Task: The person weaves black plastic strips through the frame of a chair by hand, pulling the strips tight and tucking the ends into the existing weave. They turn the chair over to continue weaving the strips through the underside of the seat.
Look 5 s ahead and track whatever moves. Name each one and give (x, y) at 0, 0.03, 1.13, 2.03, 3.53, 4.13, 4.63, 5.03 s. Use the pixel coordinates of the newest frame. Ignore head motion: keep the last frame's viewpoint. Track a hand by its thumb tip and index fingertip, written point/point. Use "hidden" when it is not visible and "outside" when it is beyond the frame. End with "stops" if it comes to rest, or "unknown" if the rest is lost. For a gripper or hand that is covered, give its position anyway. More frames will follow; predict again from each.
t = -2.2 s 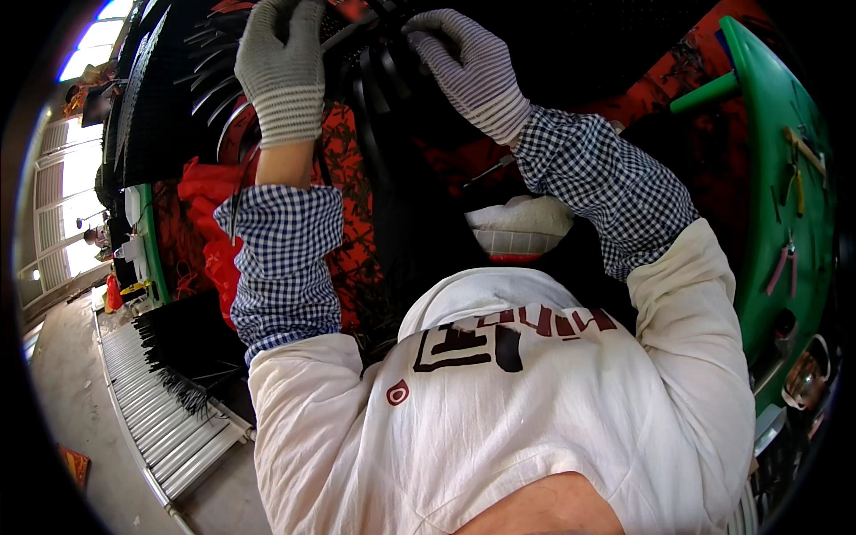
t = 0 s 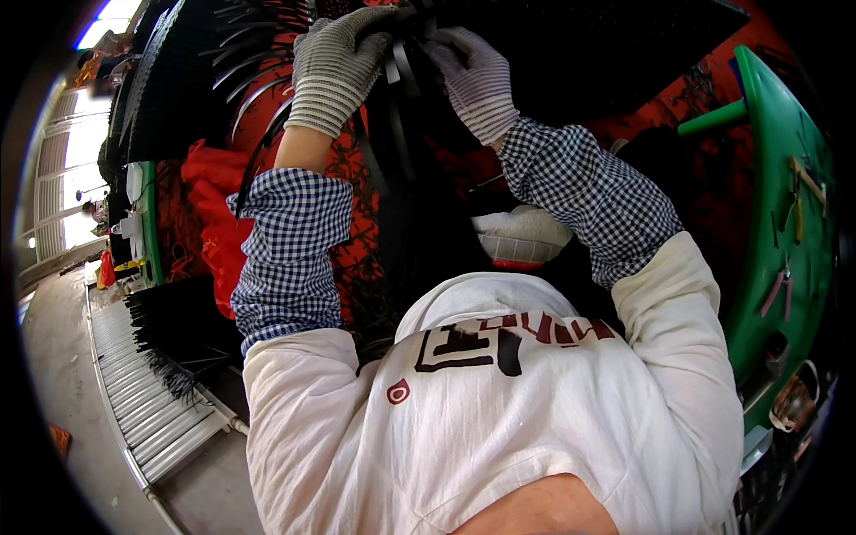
black woven chair frame: (515, 47) (515, 46) (515, 64) (516, 68) (505, 69) (504, 67) (498, 64) (506, 70)
black plastic weaving strips: (399, 64) (401, 64) (374, 67) (374, 66) (364, 70) stops
left hand: (378, 38)/(377, 14) (379, 37)/(377, 14) (348, 25)/(338, 8) (373, 29)/(363, 26) (350, 54)/(354, 30) (353, 17)/(348, 16) (359, 13)/(357, 21) (359, 12)/(355, 23)
right hand: (426, 50)/(424, 41) (425, 48)/(423, 40) (429, 42)/(431, 33) (433, 38)/(435, 31) (405, 63)/(396, 50) (407, 68)/(398, 53) (388, 68)/(378, 47) (382, 66)/(374, 48)

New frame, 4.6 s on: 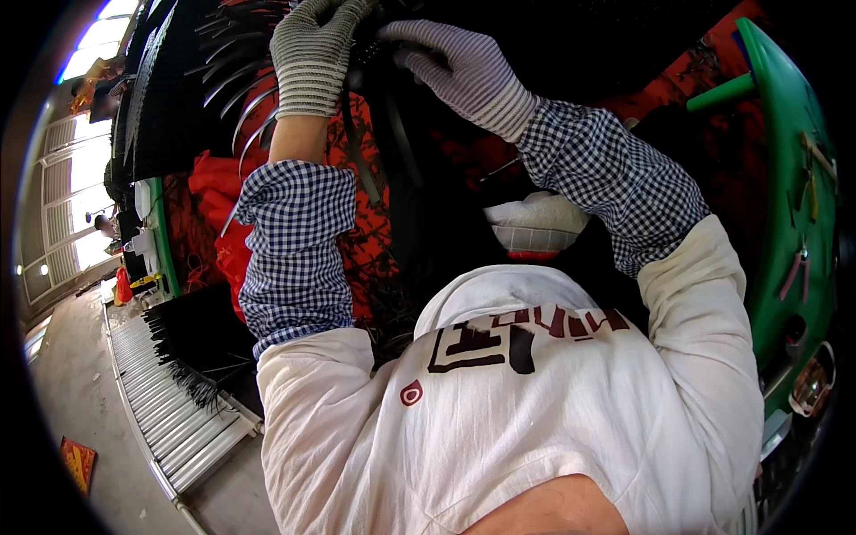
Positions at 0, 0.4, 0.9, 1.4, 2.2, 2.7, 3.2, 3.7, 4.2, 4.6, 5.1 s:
black woven chair frame: (508, 47) (517, 52) (512, 51) (514, 51) (511, 45) (522, 41) (523, 37) (532, 38) (536, 37) (528, 33) (526, 46)
black plastic weaving strips: (369, 67) (369, 66) (369, 70) (372, 72) (374, 70) (383, 63) (392, 62) (412, 55) (426, 54) (404, 54) (389, 60)
left hand: (357, 4)/(356, 13) (356, 4)/(353, 15) (356, 5)/(351, 15) (358, 6)/(349, 20) outside/(351, 18) outside (354, 16)/outside (376, 20)/outside (385, 20)/(396, 1) outside (303, 21)/(300, 8)
right hand: (394, 58)/(381, 37) (387, 56)/(377, 38) (405, 54)/(400, 38) (411, 44)/(410, 39) (412, 58)/(413, 55) (415, 47)/(412, 37) (417, 43)/(411, 32) (432, 41)/(422, 27) (424, 37)/(426, 30) (425, 40)/(425, 30) (409, 56)/(402, 38)

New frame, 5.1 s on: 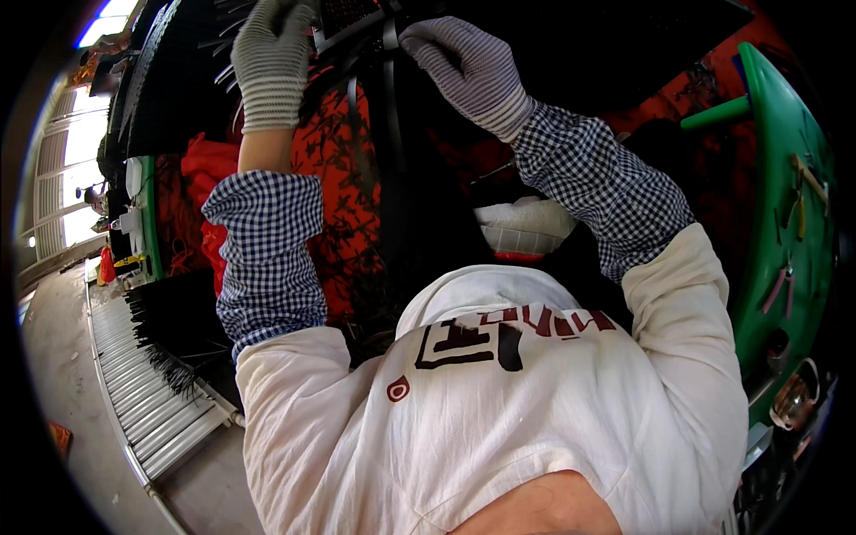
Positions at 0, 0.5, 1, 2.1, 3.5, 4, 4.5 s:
black woven chair frame: (524, 47) (529, 53) (529, 54) (523, 16) (550, 21) (553, 33) (541, 67)
black plastic weaving strips: (388, 51) (399, 57) (387, 45) (381, 25) (403, 16) (421, 32) (380, 34)
left hand: (308, 7)/outside (352, 37)/(346, 11) (366, 12)/(360, 15) outside outside outside outside
right hand: (407, 47)/(402, 30) (425, 20)/(404, 0) (436, 28)/(419, 12) (413, 31)/(399, 11) (441, 4)/outside (436, 1)/outside outside/(450, 4)

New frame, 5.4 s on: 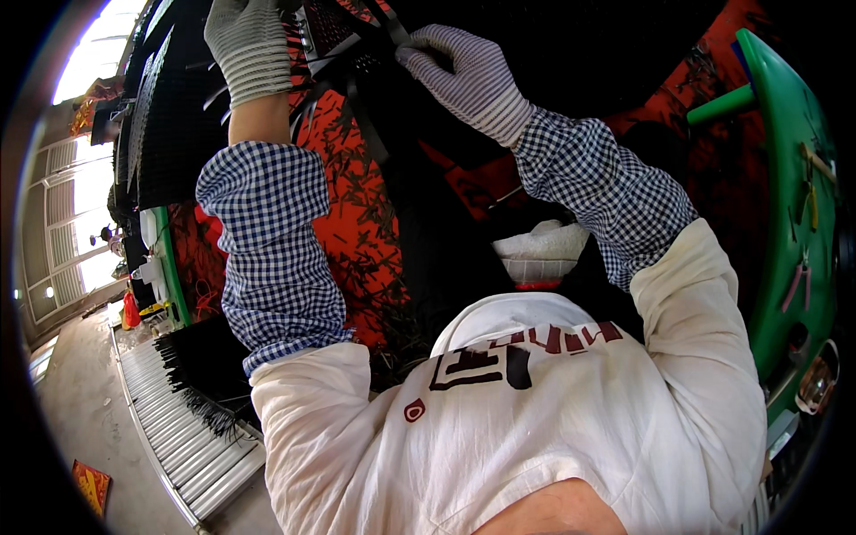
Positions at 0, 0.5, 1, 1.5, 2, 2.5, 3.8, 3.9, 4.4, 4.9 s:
black woven chair frame: (515, 56) (511, 60) (524, 55) (517, 44) (511, 47) (513, 55) (505, 38) (506, 36) (511, 33) (523, 35)
black plastic weaving strips: (374, 56) (387, 67) (362, 65) (353, 50) (358, 56) (362, 66) (366, 69) (366, 63) (375, 63) (379, 43)
left hand: outside (364, 51)/(354, 17) outside/(358, 20) outside (330, 13)/outside (334, 36)/(340, 19) outside/(337, 13) outside/(338, 12) outside/(341, 9) outside/(349, 5)
right hand: (401, 65)/(402, 53) (397, 69)/(400, 54) (429, 37)/(429, 29) (395, 29)/(393, 20) (381, 43)/(369, 30) (387, 47)/(376, 34) (398, 54)/(397, 49) (399, 52)/(398, 50) (400, 43)/(397, 42) (397, 33)/(393, 27)

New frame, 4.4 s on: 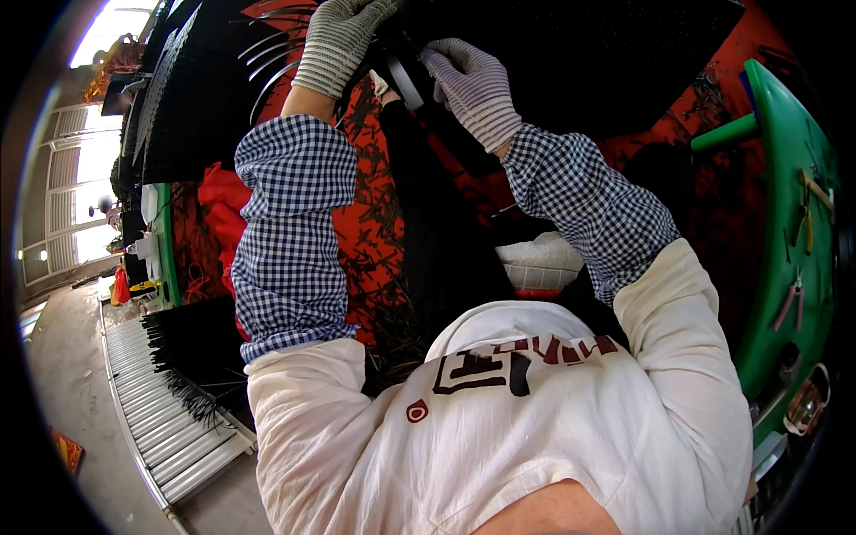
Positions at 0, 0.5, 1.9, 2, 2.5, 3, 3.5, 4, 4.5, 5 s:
black woven chair frame: (524, 60) (535, 63) (537, 81) (536, 81) (529, 78) (519, 79) (524, 71) (523, 74) (525, 71) (528, 60)
black plastic weaving strips: (399, 74) (404, 56) (418, 88) (417, 89) (406, 97) (396, 95) (397, 90) (390, 87) (390, 89) (389, 77)
left hand: (391, 1)/(374, 19) outside/(382, 16) (352, 45)/(360, 29) (349, 47)/(354, 30) (374, 87)/(368, 73) (352, 73)/(356, 51) (388, 67)/(390, 42) (380, 38)/(373, 23) (372, 20)/(371, 12) outside
right hand: (424, 58)/(420, 56) (422, 48)/(418, 42) (443, 81)/(440, 70) (442, 81)/(439, 69) (424, 86)/(423, 72) (424, 70)/(417, 60) (429, 73)/(427, 61) (430, 78)/(426, 68) (435, 71)/(431, 62) (436, 61)/(435, 55)

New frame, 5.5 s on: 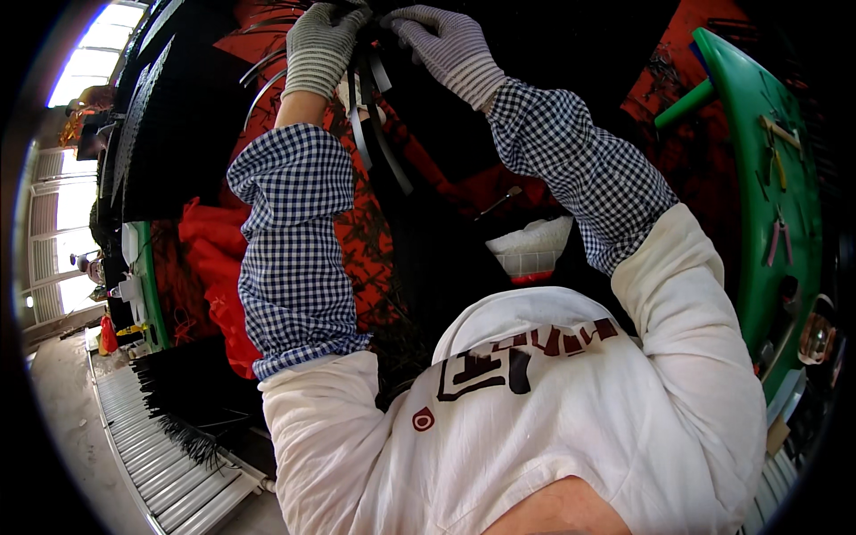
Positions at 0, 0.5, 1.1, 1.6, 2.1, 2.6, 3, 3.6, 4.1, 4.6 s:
black woven chair frame: (508, 64) (513, 69) (503, 68) (502, 65) (508, 64) (521, 60) (515, 63) (505, 79) (497, 82) (497, 89)
black plastic weaving strips: (366, 87) (369, 87) (370, 87) (371, 86) (374, 84) (400, 72) (400, 76) (388, 95) (382, 105) (378, 111)
left hand: (356, 16)/(349, 11) (366, 17)/(350, 22) (363, 12)/(354, 9) (362, 13)/(356, 7) (367, 7)/outside (368, 4)/outside (368, 36)/(362, 21) (303, 34)/(309, 28) (353, 51)/(350, 41) (348, 99)/(345, 79)
right hand: (398, 30)/(391, 26) (403, 32)/(393, 29) (394, 66)/(392, 68) (405, 66)/(404, 67) (405, 54)/(400, 52) (404, 40)/(397, 38) (404, 53)/(400, 51) (438, 92)/(431, 87) (400, 69)/(384, 53) (394, 58)/(376, 46)

